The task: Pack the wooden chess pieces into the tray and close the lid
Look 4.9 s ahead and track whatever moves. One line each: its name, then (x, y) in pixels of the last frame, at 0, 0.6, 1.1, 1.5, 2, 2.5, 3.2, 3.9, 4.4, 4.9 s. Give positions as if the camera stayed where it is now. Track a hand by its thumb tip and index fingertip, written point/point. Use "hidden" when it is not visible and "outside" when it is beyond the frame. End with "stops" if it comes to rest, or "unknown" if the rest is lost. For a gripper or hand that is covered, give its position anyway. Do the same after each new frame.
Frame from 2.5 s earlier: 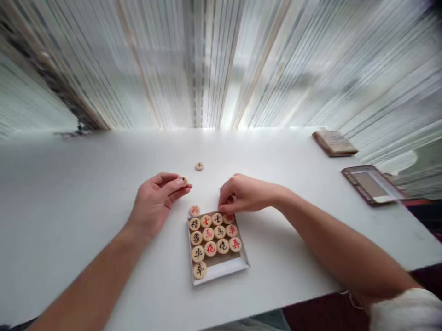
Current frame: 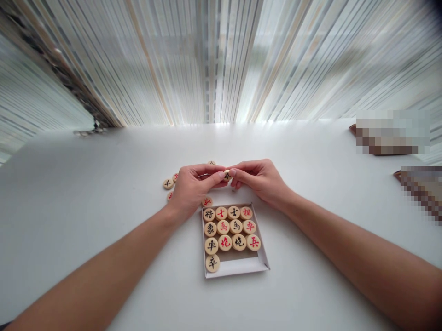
left hand: (233, 173)/(229, 170) (233, 172)/(227, 167) (234, 178)/(228, 166) (241, 183)/(237, 169) (236, 176)/(231, 167) (236, 177)/(233, 168) (233, 176)/(225, 166) (233, 175)/(226, 166) (230, 170)/(229, 164) (235, 177)/(232, 164)
right hand: (225, 177)/(223, 176) (224, 174)/(222, 171) (223, 181)/(222, 170) (224, 180)/(227, 175) (223, 180)/(222, 172) (225, 182)/(221, 171) (225, 178)/(225, 168) (227, 177)/(225, 165) (229, 176)/(225, 165) (229, 171)/(230, 177)

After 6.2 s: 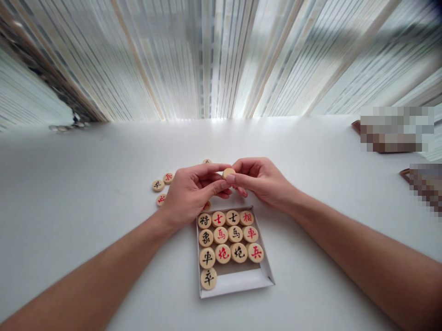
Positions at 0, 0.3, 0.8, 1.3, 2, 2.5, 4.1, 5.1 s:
round wooden chess piece with black character: (229, 174) (232, 177) (228, 173) (226, 173) (226, 197) (230, 271) (209, 277) (208, 281)
left hand: (242, 184)/(239, 170) (242, 191)/(238, 173) (234, 179)/(232, 167) (232, 175)/(227, 168) (236, 204)/(224, 187) (178, 266)/(179, 250) (192, 297)/(206, 288) outside
right hand: (222, 185)/(230, 183) (218, 188)/(233, 186) (225, 188)/(229, 182) (224, 182)/(222, 177) (227, 209)/(210, 197) (232, 290)/(217, 283) (215, 293)/(215, 303) unknown

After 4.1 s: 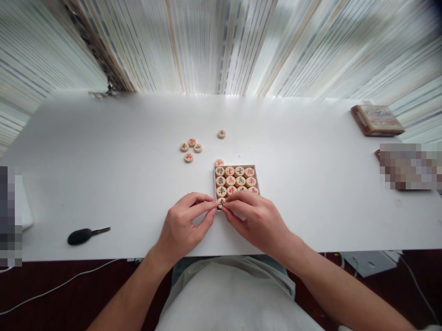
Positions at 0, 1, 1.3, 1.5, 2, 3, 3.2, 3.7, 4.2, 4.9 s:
round wooden chess piece with red character: (189, 157) (189, 157) (189, 157) (189, 157) (189, 157) (189, 157) (189, 157) (189, 157) (190, 158) (233, 163)
left hand: (212, 209)/(221, 204) outside outside (85, 165)/(78, 151) (196, 141)/(198, 147) (190, 146)/(191, 138) (184, 142)/(188, 138) (186, 153)/(181, 152) (191, 159)/(191, 158) (234, 170)/(233, 159)

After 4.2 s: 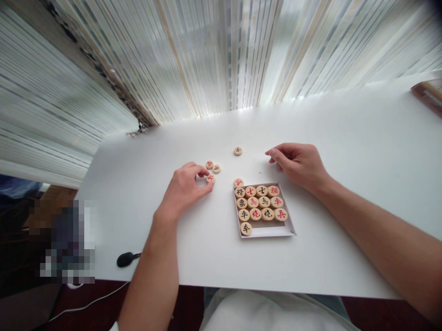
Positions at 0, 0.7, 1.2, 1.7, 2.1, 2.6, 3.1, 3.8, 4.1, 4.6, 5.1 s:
round wooden chess piece with red character: (210, 179) (252, 188) (253, 187) (254, 187) (254, 183) (258, 185) (258, 187) (262, 189) (264, 189) (260, 189) (258, 188)
left hand: (211, 181)/(210, 179) (255, 195)/(253, 182) (261, 193)/(256, 186) (259, 183)/(256, 181) (261, 190)/(256, 174) (262, 190)/(259, 179) (263, 198)/(262, 179) (260, 196)/(267, 180) (259, 202)/(269, 180) (262, 199)/(263, 180) (265, 196)/(260, 179)
right hand: (270, 152)/(268, 160) (251, 198)/(249, 183) (251, 196)/(255, 185) (254, 188)/(251, 180) (254, 186)/(249, 175) (254, 201)/(256, 184) (256, 188)/(261, 190) (251, 204)/(262, 194) (251, 198)/(260, 197) (254, 201)/(257, 198) (257, 202)/(250, 192)

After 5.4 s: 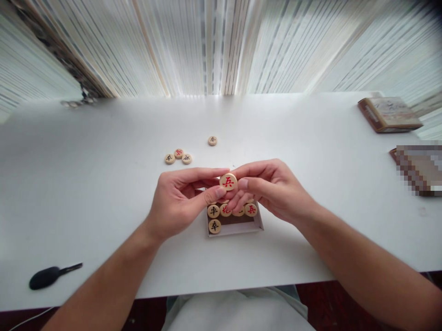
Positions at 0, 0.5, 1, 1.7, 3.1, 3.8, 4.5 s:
left hand: (235, 194)/(231, 172) (232, 190)/(230, 171) (227, 185)/(225, 170) (233, 191)/(227, 168) (233, 196)/(237, 177) (233, 196)/(234, 176) (233, 201)/(237, 182)
right hand: (229, 187)/(221, 185) (224, 201)/(221, 181) (226, 188)/(222, 173) (224, 188)/(221, 170) (221, 195)/(230, 189) (227, 190)/(233, 189) (224, 205)/(235, 195)

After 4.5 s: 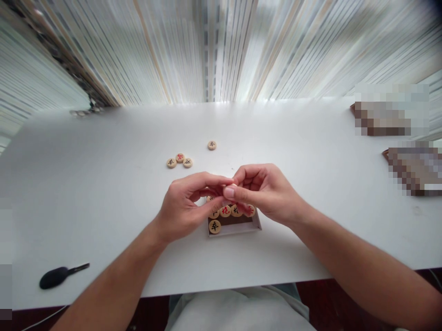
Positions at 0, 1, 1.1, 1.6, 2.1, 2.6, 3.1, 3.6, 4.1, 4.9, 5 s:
round wooden chess piece with red character: (230, 188) (242, 208) (238, 217) (229, 227) stops
round wooden chess piece with red character: (180, 158) (180, 158) (180, 158) (180, 158) (180, 158) (180, 158) (180, 158) (180, 158) (178, 158) (212, 170) (212, 168)
left hand: (231, 201)/(235, 183) (210, 183)/(220, 180) (207, 180)/(217, 180) (207, 179)/(217, 180) (208, 180)/(219, 181) (208, 179)/(218, 181) (176, 159)/(184, 156) (176, 162)/(179, 152) (179, 160)/(180, 155) (215, 176)/(218, 164) (215, 175)/(217, 164)
right hand: (222, 204)/(232, 195) (236, 217)/(235, 207) (237, 224)/(236, 218) (231, 230)/(227, 227) (234, 238)/(228, 229) (228, 243)/(226, 230) (236, 221)/(232, 221) (223, 147)/(222, 153) (225, 152)/(224, 157) (210, 171)/(217, 178) (210, 172)/(217, 178)

